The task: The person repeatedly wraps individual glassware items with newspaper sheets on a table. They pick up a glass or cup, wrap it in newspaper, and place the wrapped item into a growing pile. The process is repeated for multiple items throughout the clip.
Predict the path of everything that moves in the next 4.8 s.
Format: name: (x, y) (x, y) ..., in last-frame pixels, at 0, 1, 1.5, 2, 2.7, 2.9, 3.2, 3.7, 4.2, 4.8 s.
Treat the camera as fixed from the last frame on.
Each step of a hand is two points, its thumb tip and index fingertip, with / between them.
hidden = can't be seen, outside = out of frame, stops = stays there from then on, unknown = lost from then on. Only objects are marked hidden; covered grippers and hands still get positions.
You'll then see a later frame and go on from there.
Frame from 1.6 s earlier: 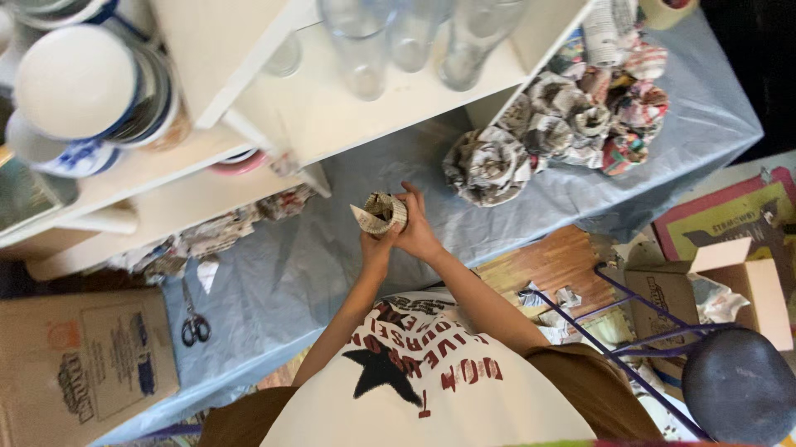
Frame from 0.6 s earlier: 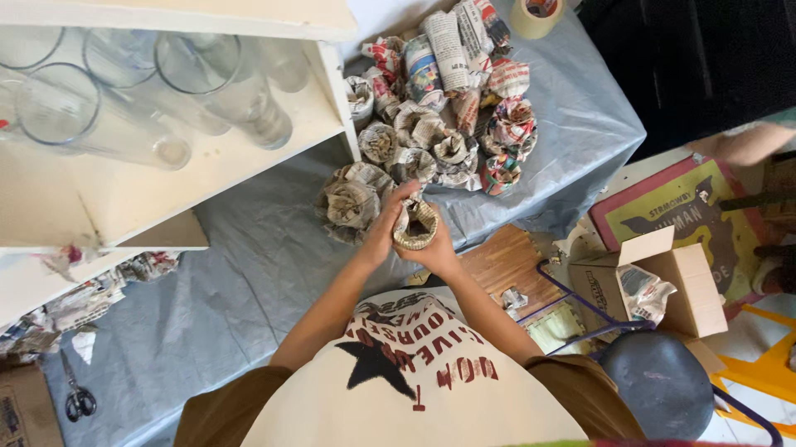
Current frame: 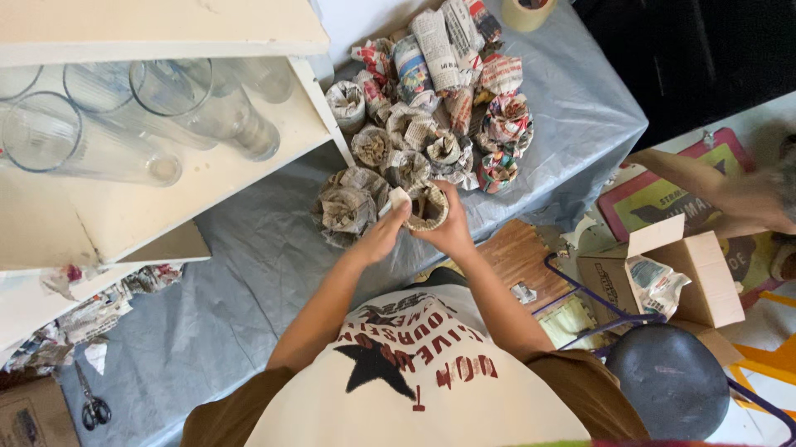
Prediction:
small newspaper-wrapped glass: (424, 206) (417, 220) (432, 226) (449, 179) (414, 121) (377, 117) (368, 118) (369, 129) stops
large round newspaper-wrapped bundle: (352, 205) (352, 205) (352, 205) (367, 195) (361, 193) (359, 195) (357, 196) (358, 195) (349, 196) (335, 195)
left hand: (403, 203)/(414, 193) (412, 209)/(418, 199) (419, 223)/(420, 219) (346, 206)/(337, 194) (369, 208)/(332, 181) (369, 209)/(330, 181) (365, 212)/(327, 184) (369, 208)/(330, 179) (371, 212)/(329, 174) (258, 274)/(255, 264)
right hand: (408, 226)/(430, 184) (409, 241)/(414, 196) (422, 246)/(435, 210) (427, 202)/(440, 174) (397, 148)/(417, 107) (360, 141)/(380, 95) (354, 144)/(361, 99) (367, 159)/(365, 98) (372, 187)/(354, 160) (323, 205)/(316, 178)

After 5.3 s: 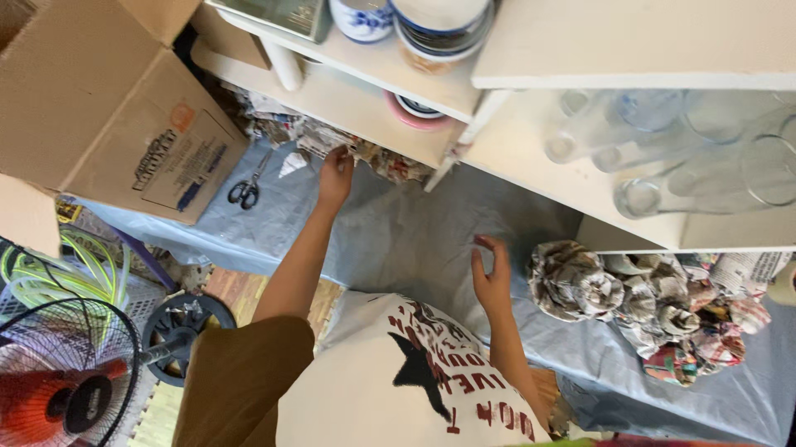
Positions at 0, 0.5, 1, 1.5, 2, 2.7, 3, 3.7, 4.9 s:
crumpled newspaper sheet with brown photo: (379, 158) (350, 153) (362, 192) (400, 219) (432, 237) (430, 234) (425, 239) (441, 240) (446, 245)
left hand: (353, 150)/(348, 140) (346, 126)/(346, 133) (345, 215)/(349, 208) (394, 245)/(384, 213) (387, 231)/(390, 231) (371, 219)/(378, 218) (377, 221)/(369, 220) (401, 253)/(417, 240) (416, 270)/(417, 230)
right hand: (476, 251)/(481, 238) (422, 236)/(419, 228) (380, 199)/(376, 199) (394, 235)/(404, 241) (484, 275)/(484, 271) (446, 280)/(449, 268) (465, 265)/(496, 248) (430, 285)/(443, 257) (493, 89)/(552, 64)

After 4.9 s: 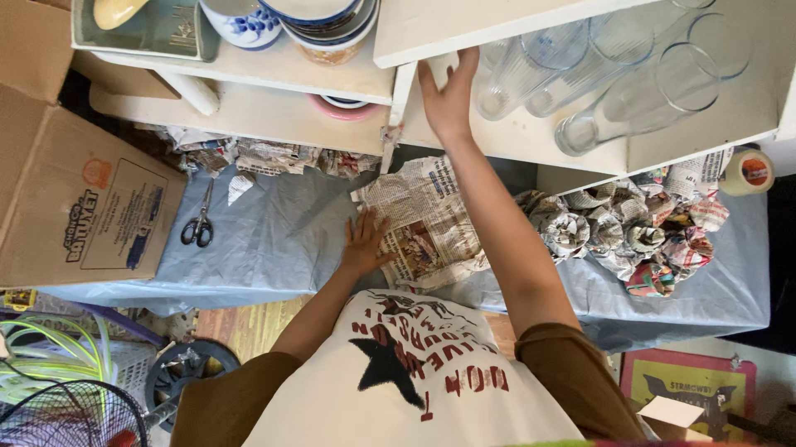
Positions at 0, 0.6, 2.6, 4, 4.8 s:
crumpled newspaper sheet with brown photo: (419, 223) (421, 226) (426, 225) (431, 212) (447, 212)
small clear drinking glass: hidden (436, 70) (430, 99) (430, 237) hidden
left hand: (397, 256)/(388, 216) (390, 257)/(385, 215) (392, 258)/(386, 215) (384, 241)/(378, 226) (437, 223)/(423, 216)
right hand: (419, 59)/(468, 20) (417, 68)/(467, 22) (427, 65)/(456, 28) (424, 230)/(438, 220) (440, 268)/(457, 236)

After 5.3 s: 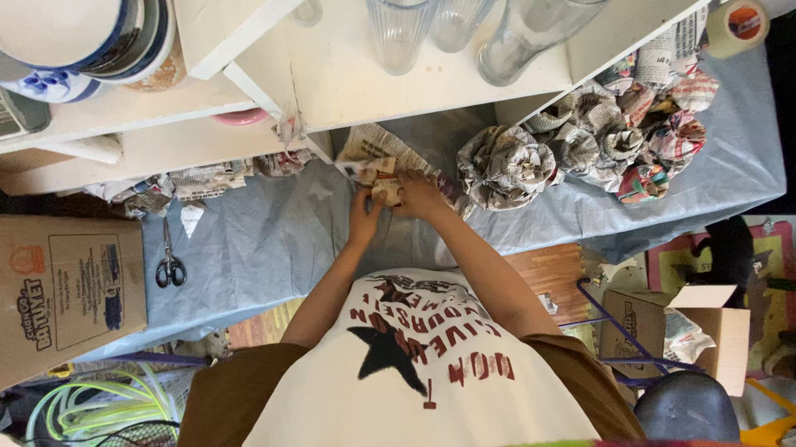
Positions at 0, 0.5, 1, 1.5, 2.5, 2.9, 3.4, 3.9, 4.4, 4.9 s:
crumpled newspaper sheet with brown photo: (388, 168) (408, 188) (390, 189) (381, 193) (392, 185) (397, 191) (470, 227) (543, 233) (577, 236) (570, 239)
left hand: (384, 194)/(376, 189) (383, 199)/(381, 193) (386, 203)/(380, 196) (382, 202)/(357, 189) (393, 172)/(387, 187) (376, 181)/(382, 175) (451, 216)/(453, 195) (521, 215)/(525, 203) (556, 219)/(560, 202) (548, 229)/(551, 212)
right hand: (391, 210)/(394, 172) (451, 226)/(447, 223) (404, 208)/(413, 191) (392, 218)/(398, 187) (396, 207)/(398, 169) (394, 217)/(407, 177) (472, 254)/(478, 197) (535, 251)/(565, 197) (568, 248)/(604, 210) (566, 261)/(588, 212)

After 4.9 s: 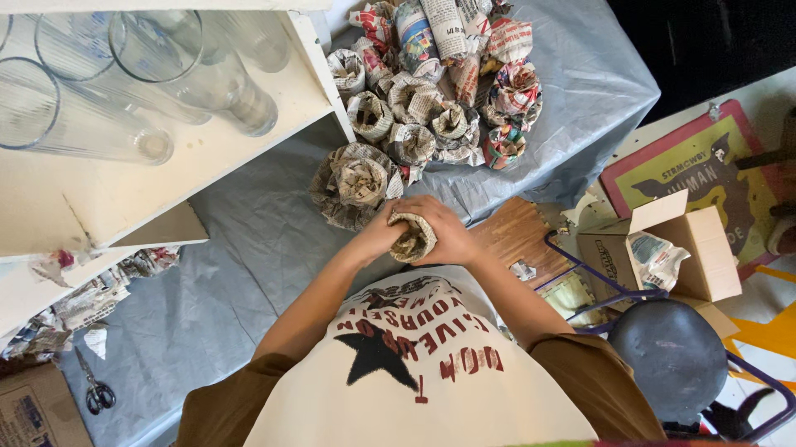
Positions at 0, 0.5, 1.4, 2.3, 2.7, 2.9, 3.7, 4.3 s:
large round newspaper-wrapped bundle: (356, 185) (356, 185) (356, 185) (356, 185) (356, 184) (356, 184) (351, 169) (351, 169)
crumpled newspaper sheet with brown photo: (410, 235) (414, 233) (426, 222) (461, 191) (433, 176) (435, 177) (437, 165) (437, 165)
left hand: (408, 226)/(411, 206) (400, 209)/(419, 202) (406, 202)/(411, 197) (366, 220)/(380, 225) (351, 215)/(359, 214) (354, 211)/(365, 208) (248, 271)/(254, 259) (71, 302)/(74, 291)
right hand: (406, 260)/(397, 208) (405, 259)/(409, 208) (410, 251)/(419, 193) (448, 203)/(469, 174) (418, 184)/(442, 153) (424, 202)/(447, 152) (294, 254)/(282, 240) (171, 295)/(165, 285)

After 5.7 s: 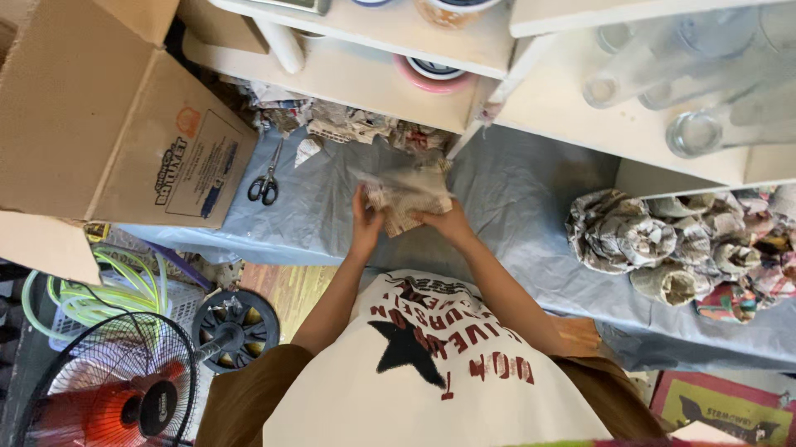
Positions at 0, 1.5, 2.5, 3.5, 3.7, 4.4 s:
newspaper sheet with blue photo: (405, 196) (456, 221) (447, 203) (467, 215) stops
left hand: (382, 208)/(362, 184) (405, 227)/(400, 223) (387, 217)/(382, 217) (388, 229)/(381, 192) (406, 240)/(407, 210) (416, 243)/(411, 210)
right hand: (413, 214)/(418, 202) (452, 222)/(461, 181) (508, 286)/(504, 283) (452, 251)/(464, 218) (465, 237)/(481, 208) unknown

